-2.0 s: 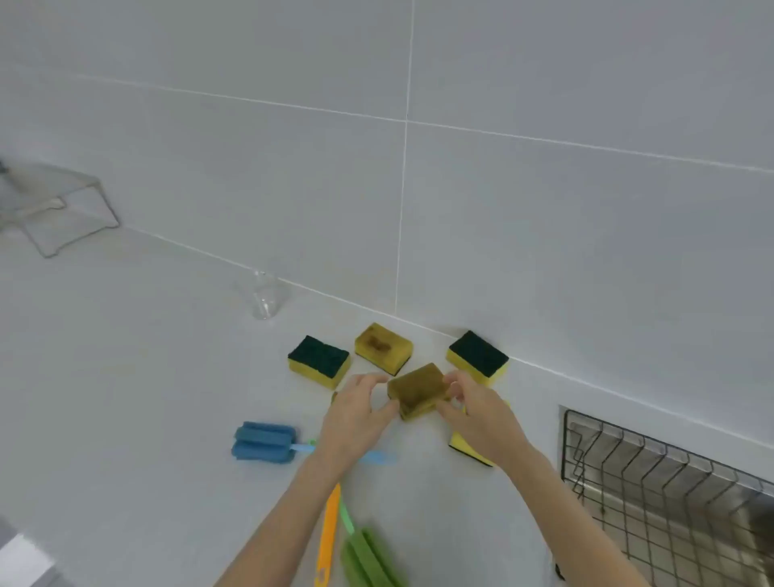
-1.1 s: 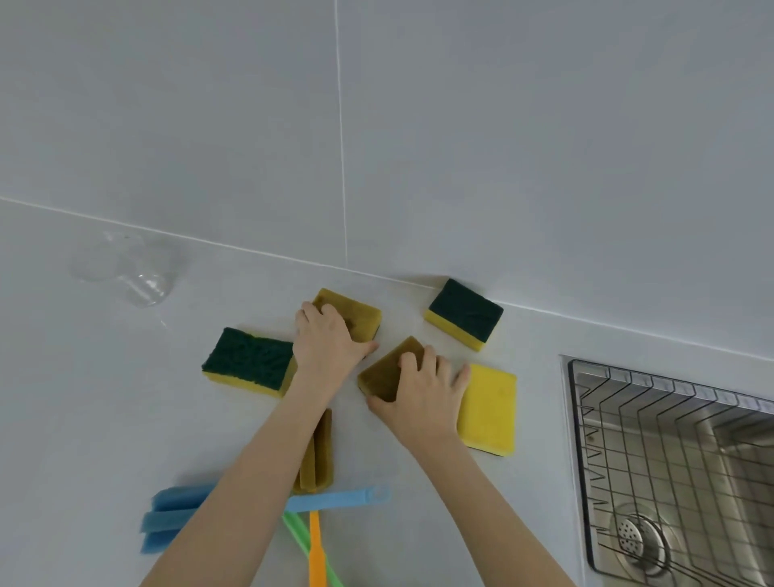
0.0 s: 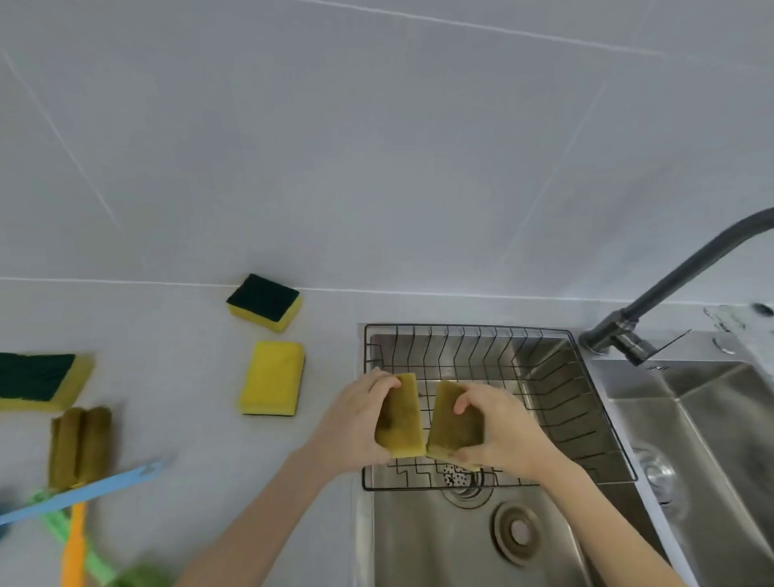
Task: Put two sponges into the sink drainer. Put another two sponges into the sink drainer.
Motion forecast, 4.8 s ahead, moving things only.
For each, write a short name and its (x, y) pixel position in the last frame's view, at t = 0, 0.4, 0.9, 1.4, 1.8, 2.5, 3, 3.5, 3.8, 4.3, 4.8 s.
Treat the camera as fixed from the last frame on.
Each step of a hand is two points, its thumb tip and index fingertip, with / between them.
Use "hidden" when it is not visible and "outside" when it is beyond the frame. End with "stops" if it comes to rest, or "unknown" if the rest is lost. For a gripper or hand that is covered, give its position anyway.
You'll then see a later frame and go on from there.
dirty brownish-yellow sponge: (455, 422) (453, 377) (440, 377) stops
yellow sponge with brown stain: (402, 416) (424, 374) (414, 378) (415, 378) (403, 384) stops
yellow sponge with green scouring pad: (264, 301) (264, 301) (264, 301) (264, 301) (264, 301) (264, 301) (261, 299) (217, 335) (210, 337) stops
yellow sponge with green scouring pad: (40, 380) (40, 380) (40, 380) (40, 380) (40, 380) (40, 380) (40, 380) (40, 380) (40, 380) (55, 382) (138, 338)
left hand: (400, 452)/(403, 379) (413, 389)/(422, 346) (404, 397)/(410, 352) (404, 396)/(411, 352) (371, 364)/(377, 345) (188, 401)/(178, 366) (185, 397)/(184, 373) (181, 398)/(180, 377) (177, 386)/(178, 383) (23, 418)/(36, 365) (80, 337)/(90, 333)
right hand: (447, 462)/(451, 412) (454, 404)/(454, 368) (441, 400)/(436, 369) (441, 404)/(433, 371) (390, 358)/(383, 334) (251, 321)/(259, 295) (277, 312)/(273, 308) (251, 318)/(247, 324) (195, 345)/(202, 327) (189, 349)/(204, 331) (189, 355)/(202, 330)

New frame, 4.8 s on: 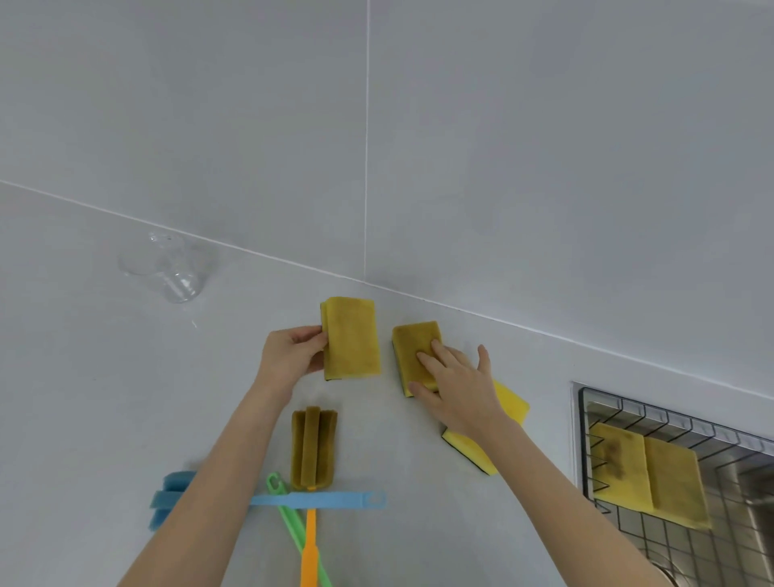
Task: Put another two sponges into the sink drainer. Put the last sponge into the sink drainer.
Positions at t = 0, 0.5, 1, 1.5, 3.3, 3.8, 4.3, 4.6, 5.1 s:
yellow sponge with green scouring pad: (418, 356) (419, 357) (417, 355) (583, 379) (701, 487) stops
yellow sponge with green scouring pad: (351, 338) (352, 362) (353, 356) (516, 365) (638, 463) stops
bright yellow sponge: (486, 427) (486, 427) (486, 427) (486, 427) (486, 427) (484, 416) (625, 418) outside (731, 504)
left hand: (326, 335)/(328, 330) (355, 389)/(350, 344) (351, 387)/(352, 347) (537, 426)/(531, 372) unknown
right hand: (411, 378)/(418, 350) (423, 391)/(418, 339) (432, 374)/(418, 350) (596, 425)/(599, 391) (555, 467)/(546, 423) (484, 457)/(492, 426) (646, 467)/(642, 436) outside (762, 553)/(750, 527)

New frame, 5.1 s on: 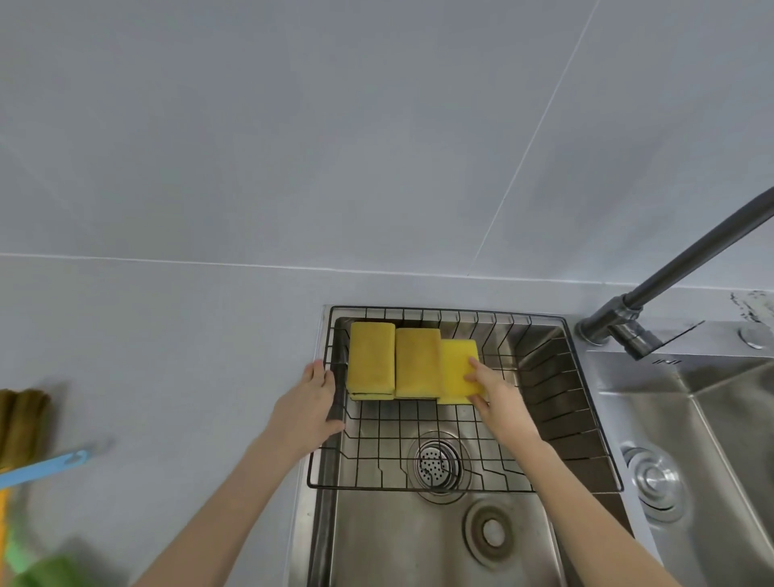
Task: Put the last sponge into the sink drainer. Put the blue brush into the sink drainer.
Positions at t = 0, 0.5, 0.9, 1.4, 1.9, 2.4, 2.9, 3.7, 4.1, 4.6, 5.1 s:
blue sponge brush: (39, 471) (39, 471) (39, 471) (39, 471) outside (53, 421) (316, 347) (456, 418) (474, 419) (470, 415) (472, 409)
left hand: (348, 414)/(334, 356) (348, 413)/(333, 357) (341, 417)/(336, 363) outside outside outside (242, 401)/(196, 344) (429, 417)/(440, 413) (442, 427)/(459, 413) (441, 421)/(454, 403) (444, 433)/(455, 415)
right hand: (474, 400)/(467, 383) (471, 397)/(463, 377) (417, 364)/(410, 330) (85, 458)/(74, 433) (29, 470)/(31, 457) (129, 433)/(116, 418) (320, 451)/(326, 420) (512, 459)/(492, 403) (527, 453)/(514, 422) (519, 449)/(508, 417) (474, 406)/(468, 382)

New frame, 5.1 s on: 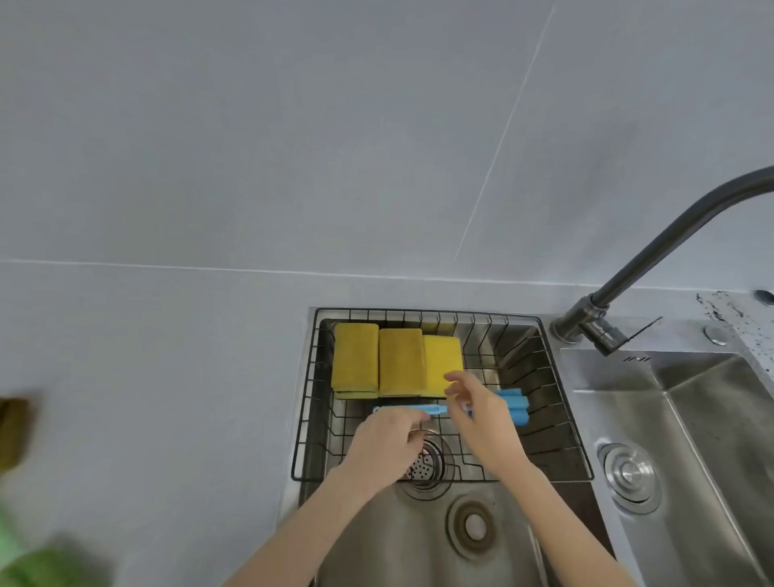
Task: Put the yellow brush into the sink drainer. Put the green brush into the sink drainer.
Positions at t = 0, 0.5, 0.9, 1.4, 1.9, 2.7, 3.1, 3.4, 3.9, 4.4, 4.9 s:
yellow sponge brush with orange handle: (11, 433) (11, 433) outside (15, 493) (108, 434) (443, 426) (456, 444) (455, 444) (439, 449) stops
green sponge brush: (22, 560) (22, 560) (22, 560) (22, 560) (22, 560) (22, 560) (22, 560) (22, 560) (22, 560) (22, 560) (8, 570)
left hand: (422, 427)/(433, 410) (164, 504)/(187, 476) outside outside (30, 455)/(42, 432) (401, 423)/(412, 410) (417, 441)/(422, 443) (415, 443)/(420, 445) (387, 437)/(394, 404) (93, 466)/(119, 444) outside/(16, 530)
right hand: (450, 401)/(444, 378) (186, 475)/(174, 467) outside (40, 466)/outside (153, 439)/(149, 409) (483, 449)/(484, 425) (491, 444)/(491, 425) (485, 440)/(484, 426) (420, 418)/(417, 395) (137, 507)/(145, 458) outside/(37, 563)

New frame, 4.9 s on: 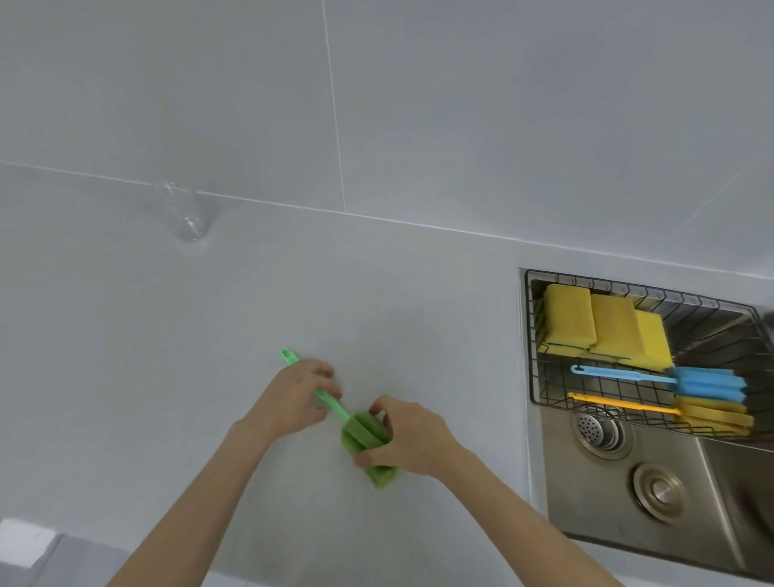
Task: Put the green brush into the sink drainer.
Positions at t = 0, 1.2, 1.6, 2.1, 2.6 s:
green sponge brush: (346, 418) (617, 301) (645, 330) (625, 383) (602, 384)
left hand: (325, 410)/(341, 393) (624, 329)/(630, 316) (681, 353)/(699, 347) (629, 382)/(631, 362) (596, 376)/(600, 370)
right hand: (353, 461)/(369, 416) (732, 338)/(713, 322) (683, 375)/(673, 350) (678, 390)/(662, 374) (645, 388)/(630, 374)

